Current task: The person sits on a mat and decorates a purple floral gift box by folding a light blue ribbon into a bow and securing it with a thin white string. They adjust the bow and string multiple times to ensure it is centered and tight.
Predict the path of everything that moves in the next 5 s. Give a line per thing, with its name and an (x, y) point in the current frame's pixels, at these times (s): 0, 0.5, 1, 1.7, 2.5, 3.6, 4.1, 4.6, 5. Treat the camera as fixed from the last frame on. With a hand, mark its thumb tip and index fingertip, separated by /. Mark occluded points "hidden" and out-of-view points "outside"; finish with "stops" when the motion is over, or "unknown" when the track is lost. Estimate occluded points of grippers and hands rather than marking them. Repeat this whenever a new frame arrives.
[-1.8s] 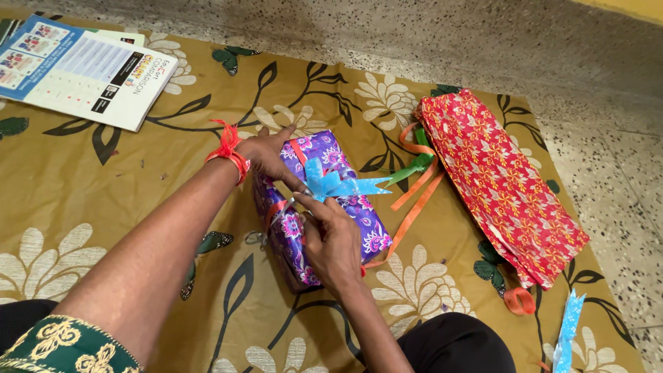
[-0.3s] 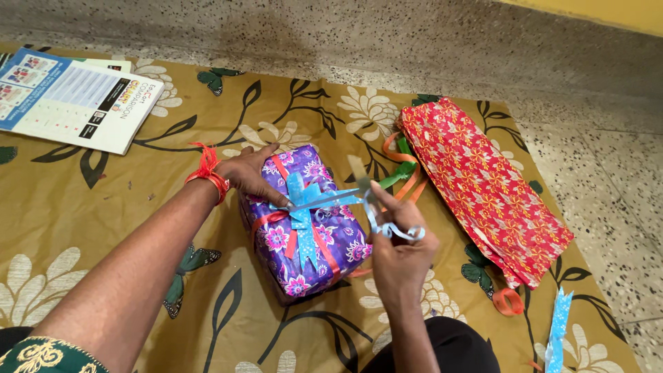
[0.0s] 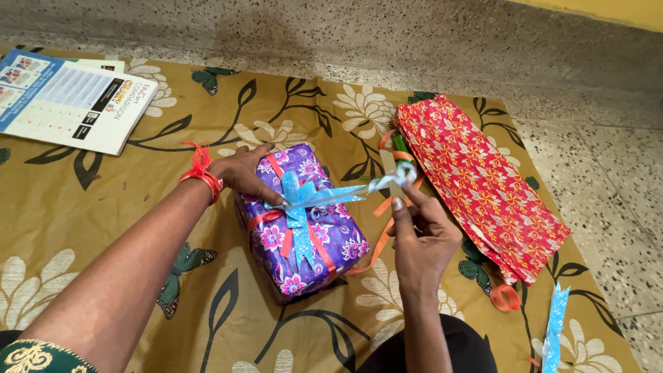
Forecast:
thin white ribbon string: (363, 191) (369, 198) (378, 206) (388, 213) (394, 217) stops
flat metal cutter blade: (392, 174) (433, 185) (461, 197) (497, 207) (509, 216) (508, 219) stops
right hand: (396, 203)/(403, 184) (434, 207)/(443, 190) (463, 217)/(470, 205) (495, 226)/(503, 217) (507, 234)/(519, 224) (512, 238)/(523, 224) stops

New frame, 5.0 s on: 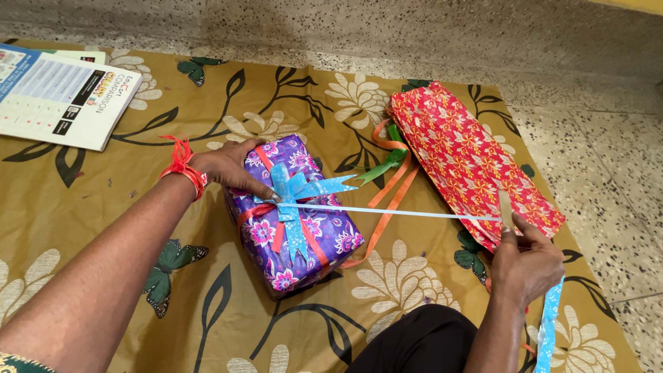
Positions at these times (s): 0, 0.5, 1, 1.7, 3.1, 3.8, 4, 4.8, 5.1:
thin white ribbon string: (390, 211) (338, 249) (281, 292) (280, 278) (228, 236) (225, 241) (226, 236) (195, 234) (202, 245)
flat metal cutter blade: (506, 211) (538, 223) (416, 192) (289, 226) (258, 208) (263, 218) (259, 217) (248, 208) (259, 214)
right hand: (508, 230)/(519, 217) (540, 241)/(550, 231) (426, 216)/(429, 195) (299, 240)/(296, 221) (273, 231)/(260, 203) (276, 235)/(268, 188) (272, 239)/(267, 190) (269, 236)/(254, 204) (273, 237)/(264, 193)

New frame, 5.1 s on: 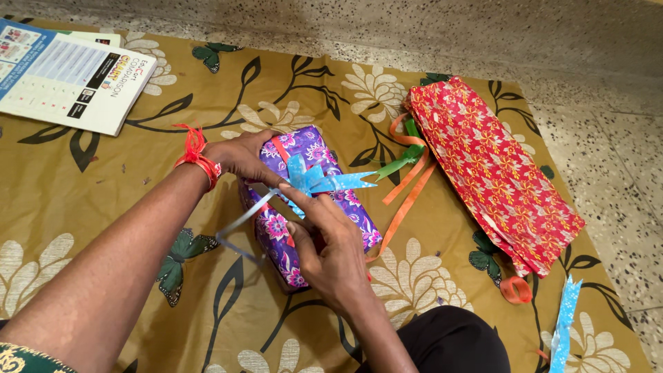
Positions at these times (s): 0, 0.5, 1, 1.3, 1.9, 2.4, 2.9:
thin white ribbon string: (221, 235) (225, 228) (228, 221) (274, 194) (343, 257) (349, 265) (321, 272)
flat metal cutter blade: (279, 205) (275, 203) (280, 207) (309, 180) (477, 266) (402, 219) (308, 226)
right hand: (292, 229)/(285, 184) (293, 233)/(276, 188) (294, 228)/(280, 190) (319, 213)/(319, 171) (506, 296)/(496, 249) (418, 249)/(411, 215) (329, 242)/(314, 220)

